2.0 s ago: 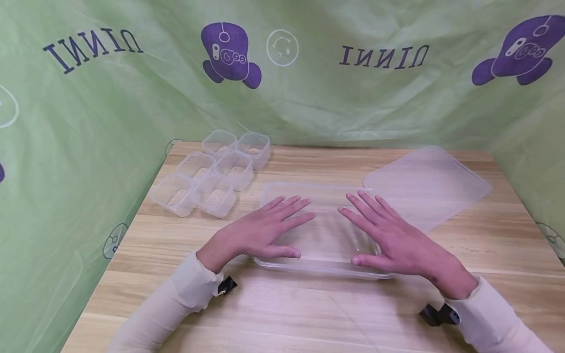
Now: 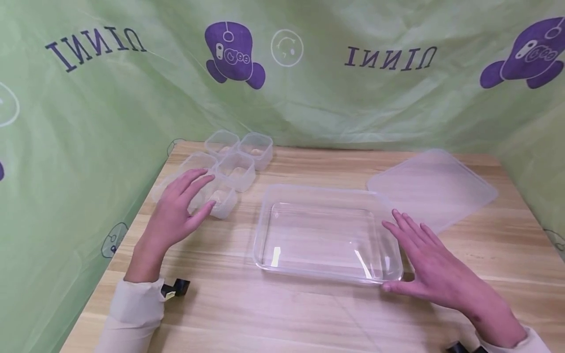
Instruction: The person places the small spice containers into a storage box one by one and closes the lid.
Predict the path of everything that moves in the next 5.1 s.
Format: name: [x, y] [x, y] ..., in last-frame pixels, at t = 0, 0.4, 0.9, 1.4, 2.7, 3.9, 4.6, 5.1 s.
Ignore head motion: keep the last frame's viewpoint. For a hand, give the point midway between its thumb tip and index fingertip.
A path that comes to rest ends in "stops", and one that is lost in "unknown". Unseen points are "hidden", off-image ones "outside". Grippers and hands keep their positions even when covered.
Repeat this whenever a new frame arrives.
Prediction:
small clear plastic spice container: [168, 191] [168, 191] [168, 191] [168, 191] [180, 197] [173, 187] [179, 174] [211, 178]
left hand: [211, 190] [194, 186] [177, 190] [171, 193] [169, 206] [161, 199] [167, 193] [198, 197]

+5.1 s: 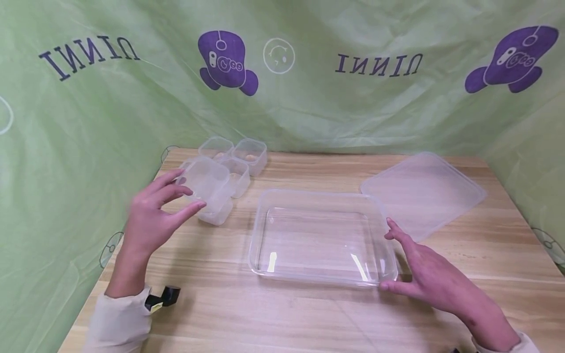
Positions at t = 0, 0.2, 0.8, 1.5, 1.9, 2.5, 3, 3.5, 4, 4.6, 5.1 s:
small clear plastic spice container: [205, 181] [223, 186] [257, 198] [291, 208] [306, 214] [325, 214] [338, 214] [346, 214] [350, 214] [359, 218] [360, 218]
left hand: [193, 203] [209, 206] [243, 215] [275, 225] [289, 230] [309, 227] [322, 226] [326, 222] [330, 221] [340, 224] [343, 223]

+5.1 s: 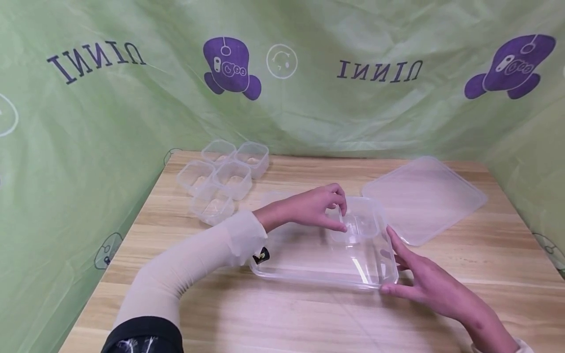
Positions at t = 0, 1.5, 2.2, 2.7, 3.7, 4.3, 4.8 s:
left hand: [345, 225] [350, 227] [351, 226] [352, 221] [326, 196] [284, 182] [251, 184]

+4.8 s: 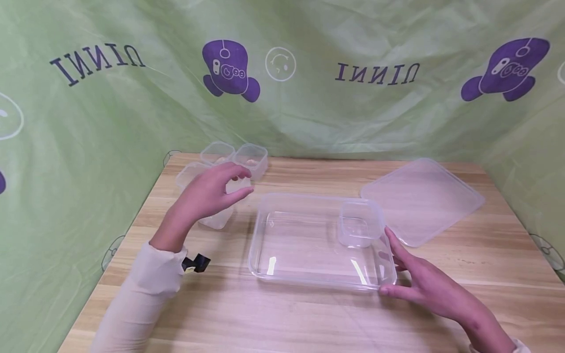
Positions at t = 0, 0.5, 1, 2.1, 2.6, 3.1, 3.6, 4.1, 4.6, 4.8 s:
left hand: [250, 185] [228, 196] [220, 204] [209, 214] [208, 222] stops

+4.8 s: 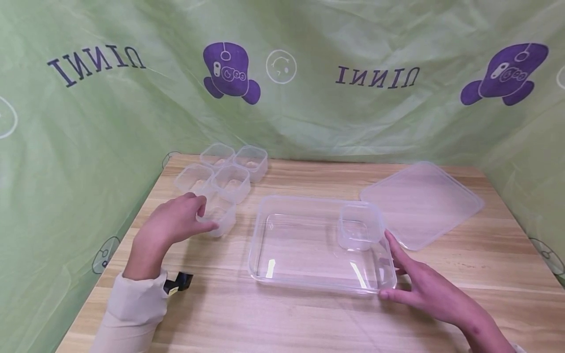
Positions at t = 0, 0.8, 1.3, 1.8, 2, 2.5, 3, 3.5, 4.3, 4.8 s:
small clear plastic spice container: [215, 215] [222, 202] [225, 191] [239, 191] [251, 196] [274, 208] [296, 225] [314, 239] [330, 256] [335, 260]
left hand: [204, 225] [212, 214] [212, 204] [225, 208] [236, 213] [257, 228] [277, 243] [295, 255] [313, 268] [316, 272]

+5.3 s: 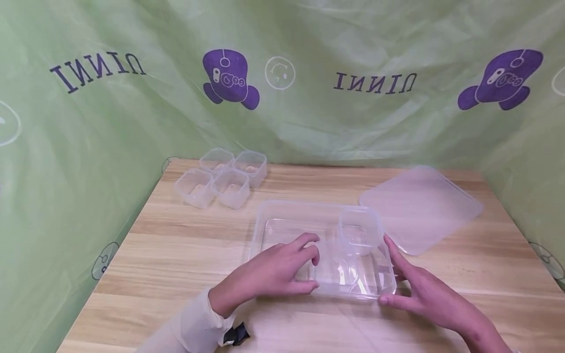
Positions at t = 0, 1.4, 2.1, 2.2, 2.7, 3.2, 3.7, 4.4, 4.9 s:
small clear plastic spice container: [335, 266] [347, 270] [356, 271] [357, 271] [362, 270] stops
left hand: [316, 277] [327, 278] [338, 276] [339, 277] [346, 288] [350, 290] [350, 285] [326, 262] [303, 244]

